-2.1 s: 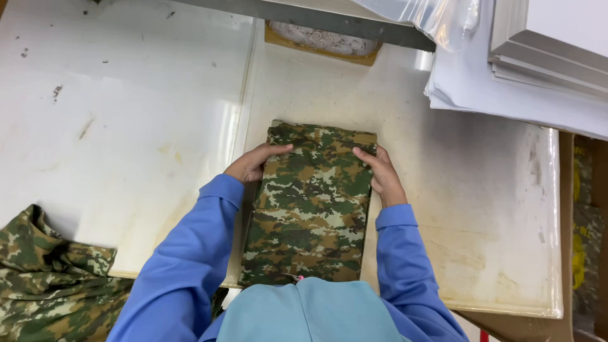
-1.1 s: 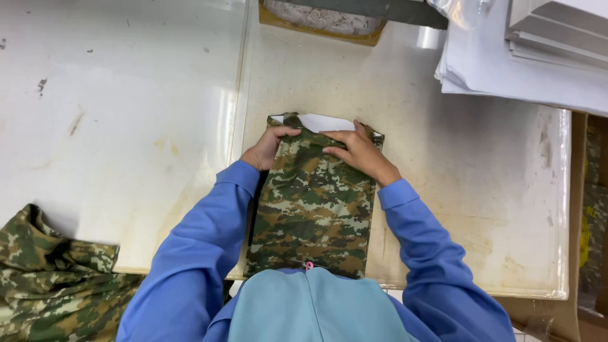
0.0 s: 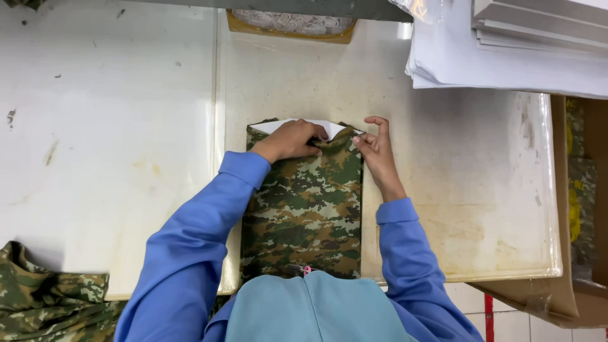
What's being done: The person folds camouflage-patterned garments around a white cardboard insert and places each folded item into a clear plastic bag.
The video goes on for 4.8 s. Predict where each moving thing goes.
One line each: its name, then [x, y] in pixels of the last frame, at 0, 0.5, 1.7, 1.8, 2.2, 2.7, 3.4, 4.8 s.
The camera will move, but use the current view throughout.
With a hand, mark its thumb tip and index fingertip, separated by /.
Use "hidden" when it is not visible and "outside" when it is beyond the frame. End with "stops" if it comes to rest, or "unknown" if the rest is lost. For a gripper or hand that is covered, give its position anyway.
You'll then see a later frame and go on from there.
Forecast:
folded camouflage T-shirt with cardboard insert: [304, 201] [304, 201] [302, 203] [302, 204] [302, 199] [295, 156] [294, 161] [288, 178]
left hand: [321, 154]/[323, 140] [267, 143]/[268, 135] [260, 147]/[257, 135] [258, 140]/[254, 135] [253, 134]/[251, 122] [184, 246]/[194, 240] [294, 256]/[296, 243] [289, 278]/[301, 267]
right hand: [355, 138]/[367, 122] [360, 148]/[357, 143] [354, 142]/[356, 136] [358, 141]/[357, 136] [351, 141]/[363, 143] [404, 211]/[407, 225] [328, 237]/[322, 227] [306, 122]/[306, 98]

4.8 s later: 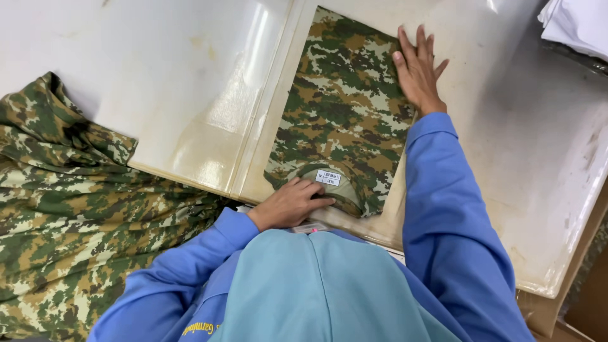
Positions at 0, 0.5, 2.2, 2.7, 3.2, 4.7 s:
clear plastic bag with yellow emblem: hidden hidden hidden [522, 334] [315, 206] [491, 56]
left hand: [318, 204]/[333, 199] [338, 185]/[354, 160] outside outside/[580, 300] [374, 252]/[306, 141] outside
right hand: [396, 51]/[402, 28] outside unknown

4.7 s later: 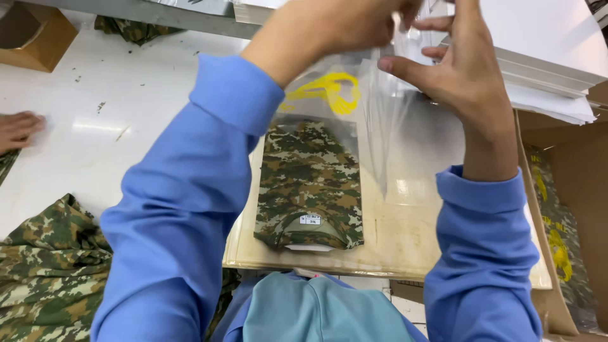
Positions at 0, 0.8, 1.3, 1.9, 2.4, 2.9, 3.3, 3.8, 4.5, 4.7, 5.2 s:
folded camouflage T-shirt with cardboard insert: [310, 182] [310, 182] [310, 182] [310, 182] [310, 182] [310, 182] [298, 187] [296, 183] [303, 184] [303, 184] [308, 189]
clear plastic bag with yellow emblem: [342, 95] [310, 133] [337, 88] [318, 88] [327, 91] [320, 92] [319, 94] [310, 88] [301, 93] [296, 96] [306, 102]
left hand: [380, 34]/[397, 26] [323, 143]/[332, 140] [264, 31]/[260, 28] [288, 123]/[286, 105] [297, 114]/[304, 90] [278, 111]/[261, 95] [276, 126]/[267, 131] [273, 123]/[273, 119] [257, 143]/[259, 138] [246, 154]/[245, 142] [266, 148]/[267, 149]
right hand: [378, 65]/outside [381, 152]/[373, 151] [437, 65]/[425, 53] [362, 130]/[356, 121] [364, 138]/[365, 132] [354, 155]/[354, 148] [279, 121]/[277, 120] [271, 107]/[270, 110] [314, 147]/[307, 148] [337, 147]/[335, 137] [348, 151]/[349, 148]

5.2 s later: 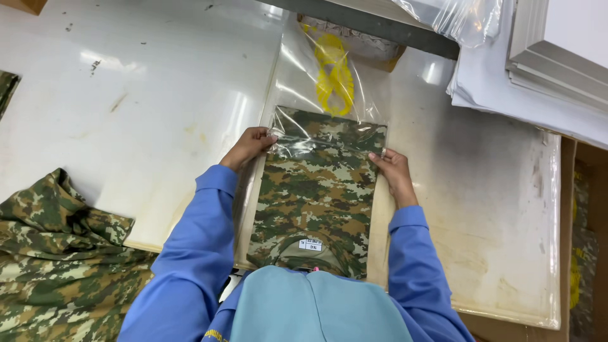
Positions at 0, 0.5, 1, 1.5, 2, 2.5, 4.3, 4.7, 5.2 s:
folded camouflage T-shirt with cardboard insert: [318, 192] [319, 194] [315, 191] [317, 200] [323, 173] [345, 198] hidden hidden hidden
clear plastic bag with yellow emblem: [331, 90] [337, 122] [325, 119] [319, 192] [321, 188] [352, 223] hidden hidden hidden
camouflage T-shirt: [65, 266] [65, 266] [65, 266] [65, 266] [65, 266] [65, 266] [65, 266] outside outside
left hand: [276, 137]/[278, 138] [270, 170]/[270, 171] [267, 181]/[269, 186] [253, 270]/[253, 272] [254, 277]/[258, 273] [310, 297]/[308, 297] [262, 297]/[242, 282] [100, 265]/[99, 274] [32, 337]/[39, 335]
right hand: [370, 154]/[372, 149] [368, 193]/[369, 186] [374, 205]/[369, 196] [368, 280]/[354, 274] [368, 303]/[346, 293] [359, 268]/[340, 264] [535, 242]/[554, 227] [303, 238]/[291, 227] outside/[142, 333]

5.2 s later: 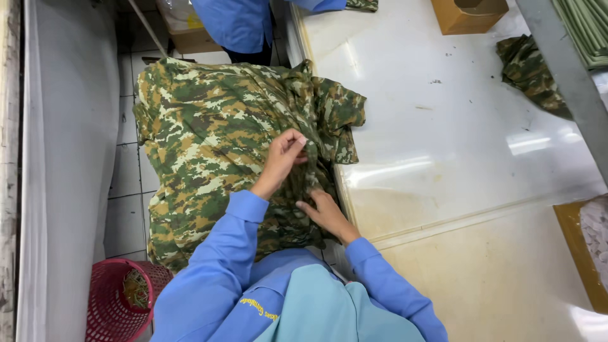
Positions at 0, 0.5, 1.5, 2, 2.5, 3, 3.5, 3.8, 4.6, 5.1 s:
camouflage T-shirt: [233, 152] [459, 212] outside [512, 307] outside outside outside [475, 341] [478, 322] [490, 318]
left hand: [301, 139]/[302, 143] [349, 170]/[349, 153] [481, 222]/[496, 208] unknown
right hand: [299, 200]/[307, 205] outside outside outside unknown

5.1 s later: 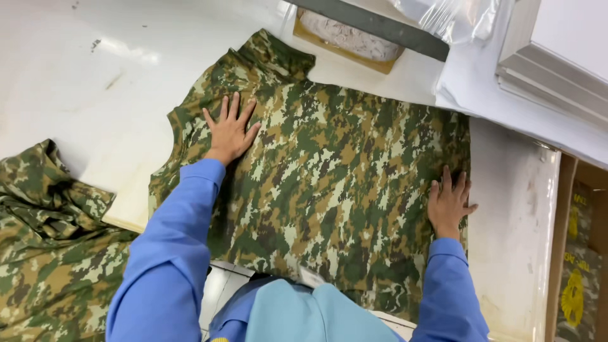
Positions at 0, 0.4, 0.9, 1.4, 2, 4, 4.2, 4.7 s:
camouflage T-shirt: [318, 181] [323, 188] [314, 194] [315, 199] [268, 270] stops
white cardboard insert: [578, 40] [578, 40] outside outside [248, 164] [279, 144] [296, 162] [247, 171]
left hand: [259, 119]/[255, 99] [223, 184]/[212, 154] [178, 240]/[156, 218] [155, 237]/[153, 240] [132, 199]/[192, 189] [239, 251]/[229, 221] [213, 249]/[209, 218] [137, 205]/[125, 186]
right hand: [435, 179]/[446, 166] [437, 295]/[455, 275] [533, 29]/[571, 0] [601, 29]/[581, 39] [332, 304]/[324, 294] [409, 174]/[391, 151] [357, 210]/[376, 183] [291, 196]/[307, 175]

